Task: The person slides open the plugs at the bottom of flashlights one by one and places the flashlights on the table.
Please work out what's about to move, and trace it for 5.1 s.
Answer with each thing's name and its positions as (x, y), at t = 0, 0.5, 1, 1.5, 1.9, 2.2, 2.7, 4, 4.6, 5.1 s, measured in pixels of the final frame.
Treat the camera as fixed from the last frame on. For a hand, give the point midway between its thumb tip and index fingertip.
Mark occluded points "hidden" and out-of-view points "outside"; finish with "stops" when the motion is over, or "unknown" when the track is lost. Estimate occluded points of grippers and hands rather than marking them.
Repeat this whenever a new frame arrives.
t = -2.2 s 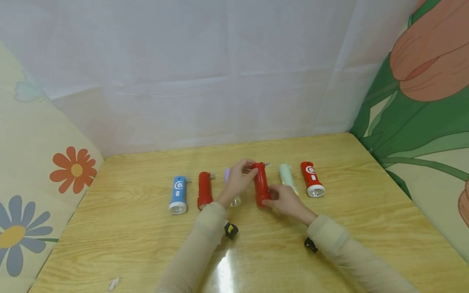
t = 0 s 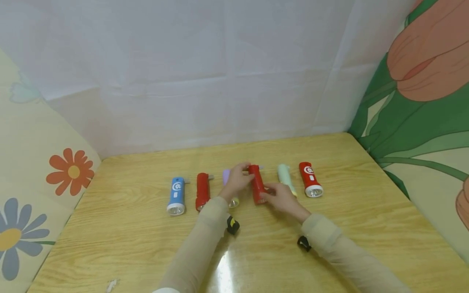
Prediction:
left hand: (254, 170) (255, 171) (256, 173) (256, 171) (255, 167) (255, 168) (257, 172) (265, 176) (269, 174) (275, 168)
right hand: (263, 191) (263, 189) (262, 191) (266, 190) (270, 189) (272, 191) (281, 194) (297, 191) (292, 190) (291, 192)

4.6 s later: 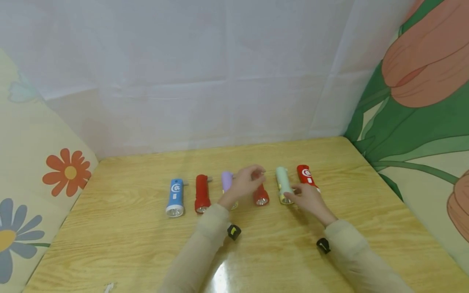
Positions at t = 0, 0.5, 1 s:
left hand: (268, 175) (274, 170) (279, 166)

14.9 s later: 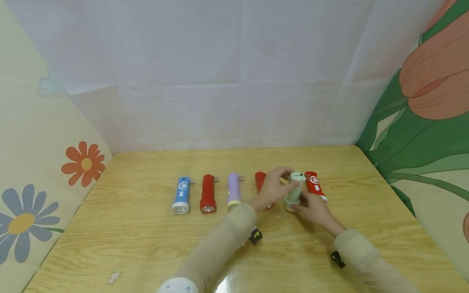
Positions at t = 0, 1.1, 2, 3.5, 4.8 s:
left hand: (301, 178) (295, 175) (292, 172) (287, 174) (290, 171)
right hand: (296, 202) (298, 201) (297, 200) (293, 197) (315, 197)

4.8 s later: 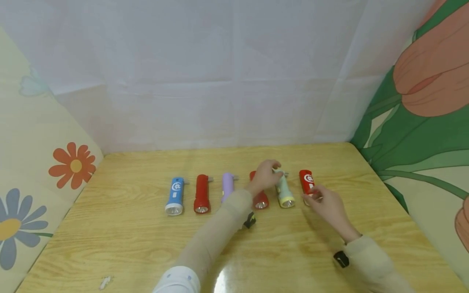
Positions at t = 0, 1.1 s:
left hand: (285, 170) (302, 164)
right hand: (310, 196) (326, 199)

